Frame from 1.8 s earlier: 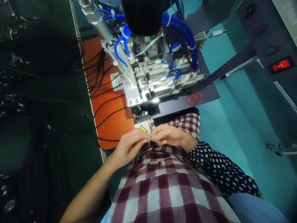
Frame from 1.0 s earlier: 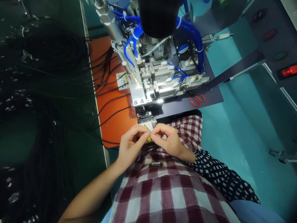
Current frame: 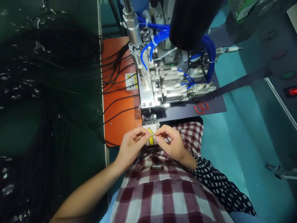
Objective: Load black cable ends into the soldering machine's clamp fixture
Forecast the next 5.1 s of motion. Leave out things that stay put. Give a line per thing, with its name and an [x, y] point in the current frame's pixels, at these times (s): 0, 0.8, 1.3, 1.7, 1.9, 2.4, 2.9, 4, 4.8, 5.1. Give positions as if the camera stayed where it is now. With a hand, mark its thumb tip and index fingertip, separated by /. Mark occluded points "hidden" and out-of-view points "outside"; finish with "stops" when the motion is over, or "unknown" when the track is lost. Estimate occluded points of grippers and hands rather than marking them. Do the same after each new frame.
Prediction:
thin black cable: [113, 144] [113, 141] [113, 142] [113, 143] [113, 142] [113, 140] [111, 134] stops
left hand: [151, 134]/[151, 137] [152, 135]/[151, 135] [150, 134]/[150, 137] [151, 135]/[150, 138] [151, 135]/[150, 136] [146, 128]/[150, 127] [142, 122]/[150, 117] stops
right hand: [156, 137]/[155, 138] [154, 134]/[156, 135] [154, 134]/[155, 135] [154, 133]/[155, 137] [154, 132]/[156, 136] [157, 121]/[159, 124] [156, 114]/[158, 117] stops

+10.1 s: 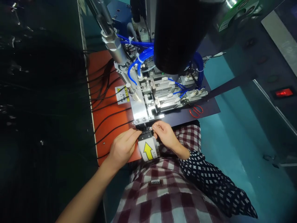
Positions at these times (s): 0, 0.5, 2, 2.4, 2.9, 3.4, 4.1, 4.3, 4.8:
thin black cable: [103, 155] [103, 157] [103, 158] [99, 160] [108, 155] [111, 152] [109, 156] [105, 159] [103, 156]
left hand: [135, 136]/[142, 133] [135, 136]/[141, 133] [135, 136]/[141, 133] [129, 138]/[137, 135] [142, 139]/[148, 131] [147, 137]/[150, 130] [141, 139]/[146, 132] [129, 152]/[131, 138] [128, 150]/[126, 136]

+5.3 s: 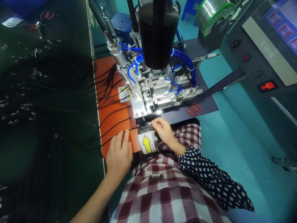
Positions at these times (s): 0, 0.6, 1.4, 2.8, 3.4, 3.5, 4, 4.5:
thin black cable: [107, 142] [114, 125] stops
left hand: [130, 143]/[127, 130] [130, 143]/[128, 130] [131, 170]/[138, 164] [148, 139]/[150, 140] [148, 140]/[151, 139] [148, 140]/[149, 142] [148, 140]/[146, 144] [147, 143]/[148, 143]
right hand: [152, 121]/[154, 125] [163, 118]/[163, 121] [168, 120]/[168, 122] [152, 138]/[153, 138] [157, 135]/[156, 142] [156, 135]/[157, 141] [150, 140]/[153, 145] [148, 144]/[151, 147]

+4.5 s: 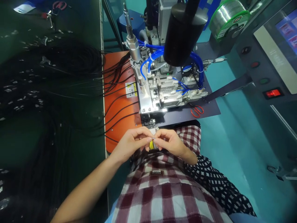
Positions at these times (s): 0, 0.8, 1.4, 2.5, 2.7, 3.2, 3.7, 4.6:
left hand: [153, 139]/[154, 139] [148, 133]/[143, 134] [148, 130]/[145, 133] [150, 131]/[149, 134] stops
right hand: [153, 140]/[156, 143] [150, 134]/[151, 138] [150, 134]/[150, 138] [152, 132]/[154, 135] [152, 132]/[155, 135] [153, 132]/[154, 135] stops

